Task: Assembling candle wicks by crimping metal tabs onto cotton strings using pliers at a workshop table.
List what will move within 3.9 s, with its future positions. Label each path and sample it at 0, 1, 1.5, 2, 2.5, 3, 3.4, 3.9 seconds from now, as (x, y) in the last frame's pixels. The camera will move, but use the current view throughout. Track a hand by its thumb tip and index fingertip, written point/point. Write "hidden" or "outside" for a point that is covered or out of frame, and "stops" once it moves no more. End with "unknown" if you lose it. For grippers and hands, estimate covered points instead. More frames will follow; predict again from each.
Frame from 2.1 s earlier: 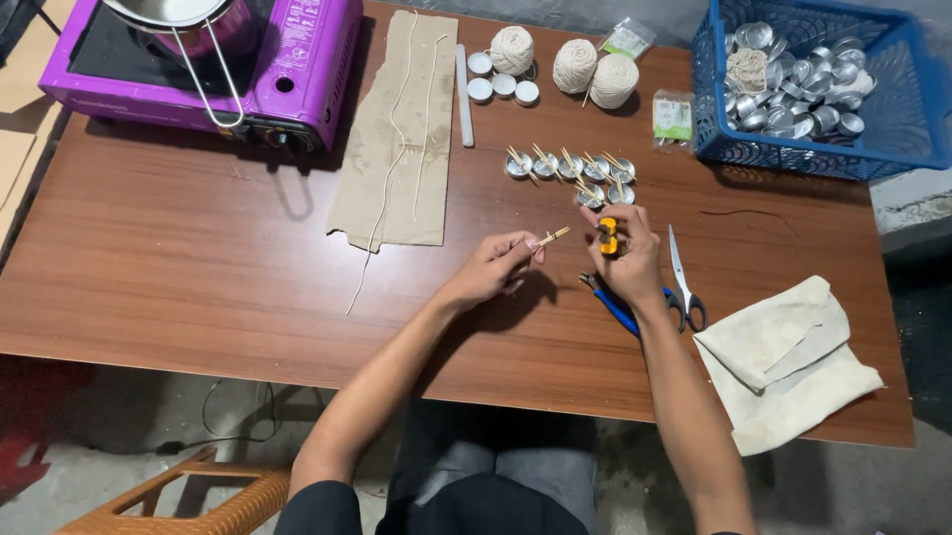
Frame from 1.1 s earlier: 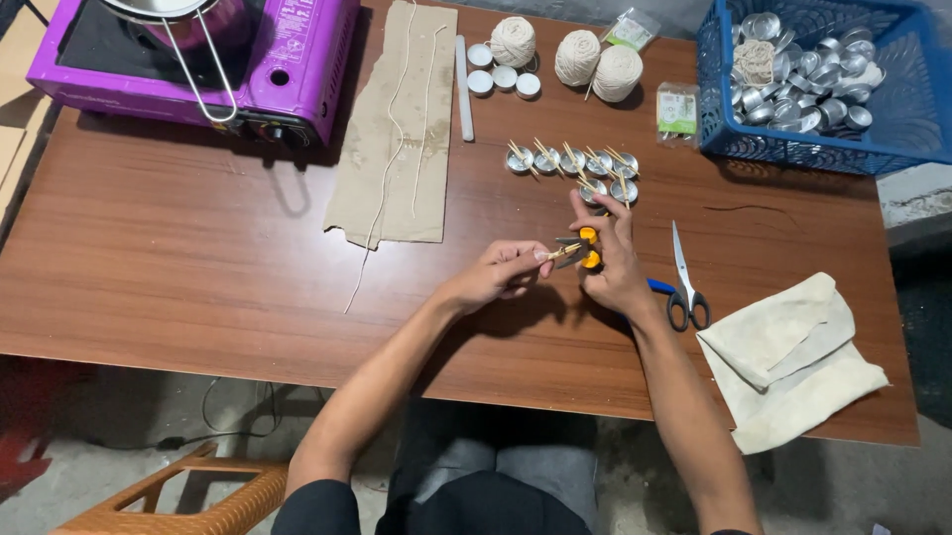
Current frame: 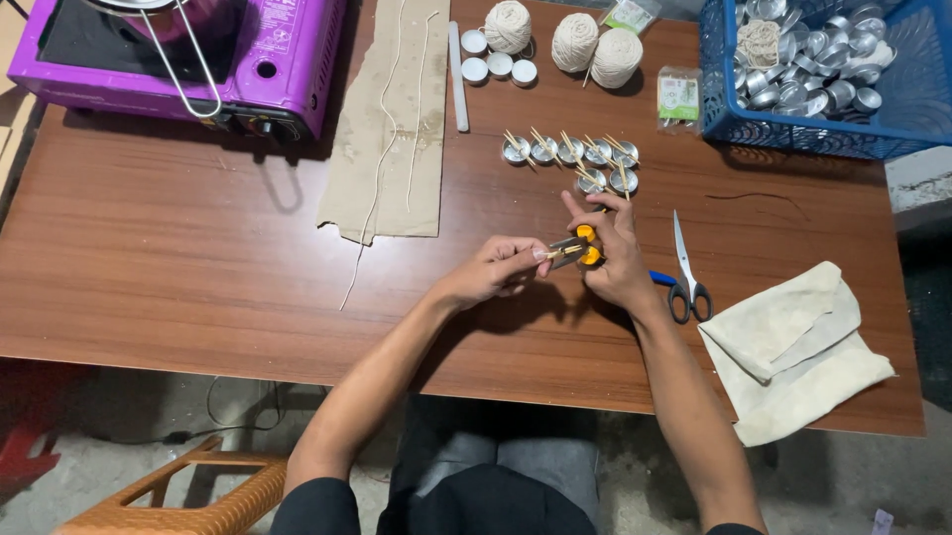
right hand: (575, 250)/(568, 229) (576, 248)/(574, 234) (570, 245)/(577, 238) (576, 244)/(577, 236) (577, 248)/(576, 238) (570, 253)/(569, 235) (570, 228)/(568, 214) (572, 234)/(580, 220)

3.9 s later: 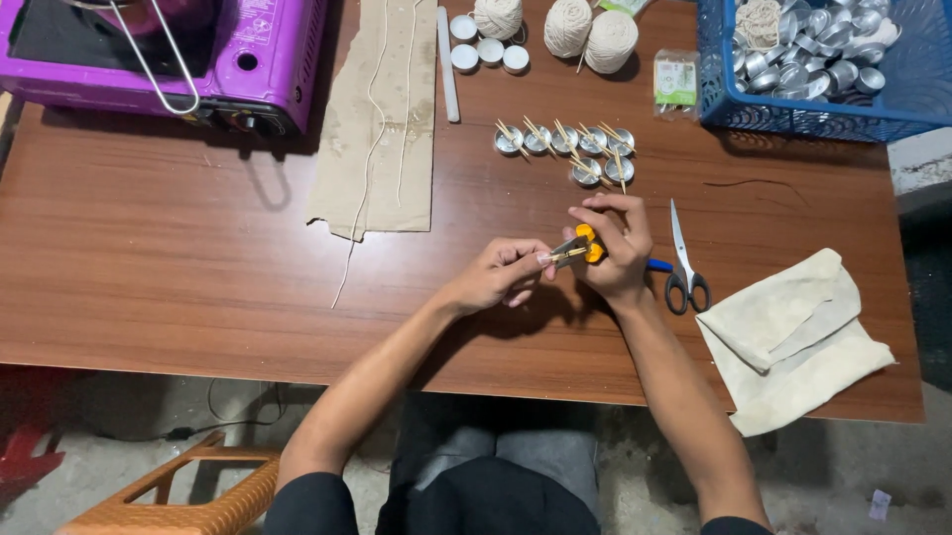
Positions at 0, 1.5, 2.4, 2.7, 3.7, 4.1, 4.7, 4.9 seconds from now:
wick with wooden stick holder: (565, 254) (567, 258) (575, 268) (574, 267) (579, 267) (578, 268) (573, 278) (573, 280)
left hand: (548, 254)/(553, 275) (547, 257)/(550, 277) (556, 268)/(561, 287) (557, 268)/(562, 287) (559, 267)/(564, 287) (557, 269)/(561, 288) (557, 274)/(561, 295) (559, 277)/(561, 299)
right hand: (565, 226)/(574, 212) (573, 229)/(565, 214) (555, 236)/(576, 232) (558, 241)/(568, 232) (566, 227)/(577, 237) (563, 230)/(571, 229) (560, 235)/(561, 224) (556, 237)/(565, 216)

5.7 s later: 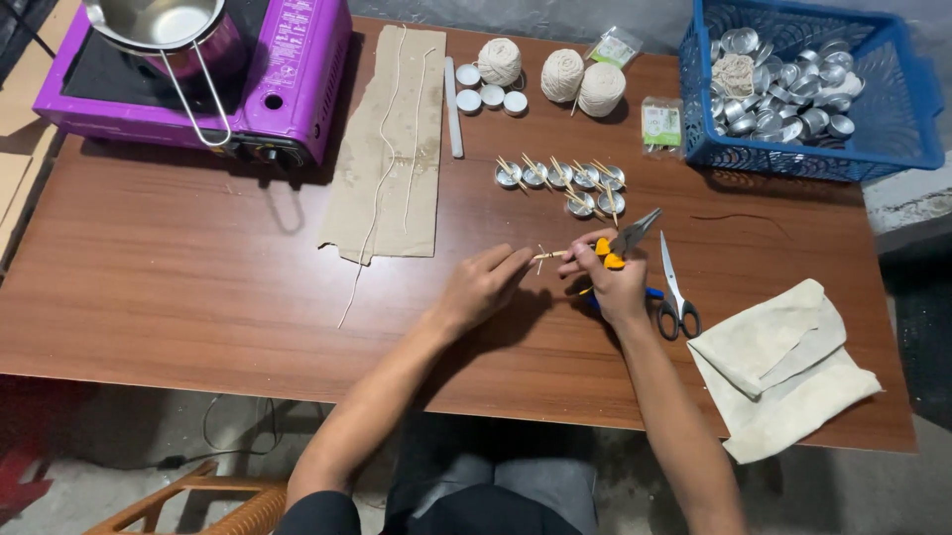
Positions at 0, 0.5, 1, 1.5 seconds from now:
wick with wooden stick holder: (549, 256) (547, 257) (547, 252) (528, 234)
left hand: (528, 262)/(531, 258) (526, 265)/(535, 257) (536, 264)/(541, 269) (516, 241)/(520, 252)
right hand: (576, 246)/(574, 244) (551, 256)/(571, 247) (562, 246)/(574, 236) (584, 238)/(585, 248)

